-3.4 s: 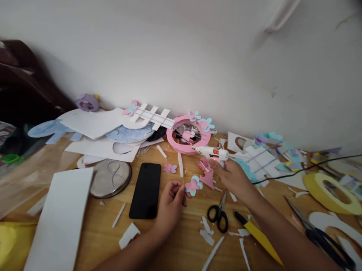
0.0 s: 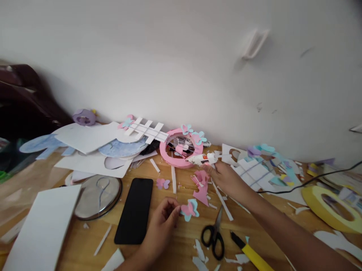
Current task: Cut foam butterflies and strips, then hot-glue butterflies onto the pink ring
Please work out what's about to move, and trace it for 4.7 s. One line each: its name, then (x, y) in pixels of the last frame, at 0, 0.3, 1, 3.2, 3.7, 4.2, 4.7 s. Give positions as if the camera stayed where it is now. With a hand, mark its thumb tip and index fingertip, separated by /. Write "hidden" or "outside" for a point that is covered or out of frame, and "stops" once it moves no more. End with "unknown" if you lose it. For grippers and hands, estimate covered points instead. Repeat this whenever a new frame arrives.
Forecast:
white hot glue gun: (205, 160) (205, 160) (207, 161) hidden (246, 236) (246, 237) (246, 239)
blue and pink foam butterfly: (189, 210) (189, 210) (185, 201) (193, 159) stops
left hand: (182, 205)/(179, 212) (182, 204)/(179, 211) (177, 200)/(174, 205) (190, 163)/(182, 162) (190, 163)/(183, 162) (186, 161)/(186, 160) (191, 167)/(188, 160)
right hand: (202, 164)/(206, 172) (203, 165)/(214, 176) (205, 167)/(215, 176) unknown

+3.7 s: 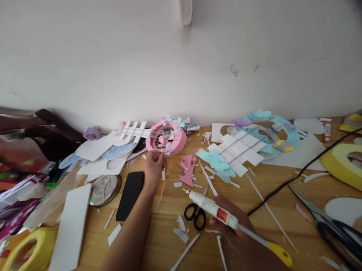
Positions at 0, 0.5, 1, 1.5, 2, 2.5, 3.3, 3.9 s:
white hot glue gun: (214, 209) (213, 210) (212, 212) (210, 211) (211, 211) (202, 192) (223, 194) (222, 196)
purple foam butterfly: (154, 174) (154, 174) (154, 174) (154, 174) (154, 174) (154, 174) (156, 173) (173, 203)
left hand: (165, 153)/(161, 153) (158, 152)/(162, 151) (167, 156)/(166, 150) (169, 156)/(168, 149) (140, 166)/(142, 162) (150, 176)/(151, 173) (151, 176)/(154, 174) (170, 198)/(176, 193)

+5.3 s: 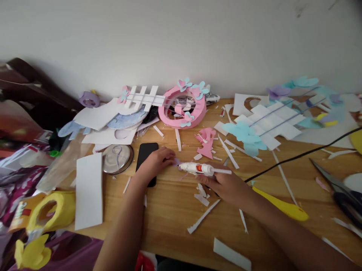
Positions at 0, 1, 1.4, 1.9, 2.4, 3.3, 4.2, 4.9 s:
white hot glue gun: (197, 169) (202, 165) (202, 163) (203, 163) (203, 164) (261, 174) hidden (261, 167)
purple foam butterfly: (176, 163) (183, 162) stops
small pink foam butterfly: (168, 144) (168, 144) (168, 144) (168, 144) (168, 144) (168, 144) (167, 152) (168, 150)
left hand: (174, 160)/(175, 159) (180, 164)/(181, 161) (179, 164)/(181, 161) (180, 164)/(181, 161) (179, 164)/(181, 161) (166, 146)/(167, 141) (170, 153)/(169, 153) (170, 152)/(171, 147)
right hand: (199, 175)/(200, 178) (202, 170)/(203, 174) (202, 168)/(202, 171) (201, 168)/(202, 170) (201, 168)/(202, 172) (269, 180)/(250, 195) unknown

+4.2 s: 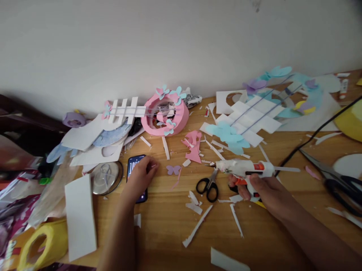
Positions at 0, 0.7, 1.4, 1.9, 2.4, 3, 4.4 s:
white hot glue gun: hidden (246, 168) (243, 168) (242, 168) (240, 167) (240, 165) (239, 164)
small pink foam butterfly: (154, 165) (155, 163) (156, 163) (156, 164) (159, 165) (159, 164) (165, 165)
left hand: (158, 165)/(157, 165) (158, 164)/(158, 158) (157, 163)/(149, 169) (158, 160)/(154, 154) (161, 160)/(153, 161) (163, 163)/(159, 161) (168, 167)/(166, 160)

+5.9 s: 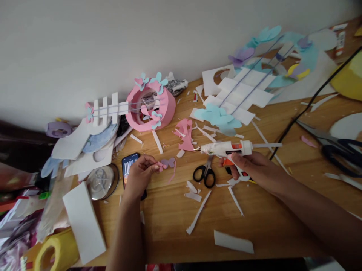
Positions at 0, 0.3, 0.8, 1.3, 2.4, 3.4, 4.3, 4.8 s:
small pink foam butterfly: (161, 166) (160, 167) (161, 163) (166, 163) stops
left hand: (160, 165)/(155, 163) (160, 163)/(157, 164) (160, 162)/(163, 159) (164, 163)/(165, 162) (166, 164)/(168, 163) (167, 164)/(169, 163) (162, 162)/(163, 159) (169, 169)/(169, 162)
right hand: (231, 153)/(221, 166) (230, 154)/(223, 166) (230, 153)/(220, 165) (230, 154)/(220, 165) (229, 155)/(229, 169) (229, 156)/(229, 170) (228, 156)/(221, 166) (229, 156)/(224, 167)

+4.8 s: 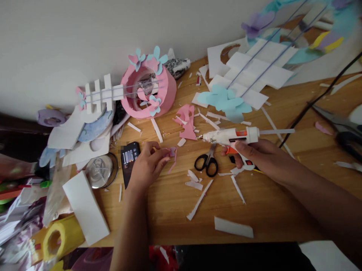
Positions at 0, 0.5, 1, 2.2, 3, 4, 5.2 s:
white hot glue gun: (232, 137) (232, 137) (231, 137) (146, 132) (130, 108) (134, 106) (138, 107)
left hand: (168, 158)/(169, 151) (168, 157)/(169, 151) (162, 152)/(163, 149) (158, 150)/(158, 153) (160, 151)/(159, 152) (160, 152)/(158, 154) (160, 160)/(163, 158)
right hand: (236, 144)/(227, 156) (235, 144)/(228, 156) (235, 143)/(228, 156) (143, 152)/(170, 157) (131, 117)/(149, 122) (135, 117)/(152, 117) (138, 119)/(152, 117)

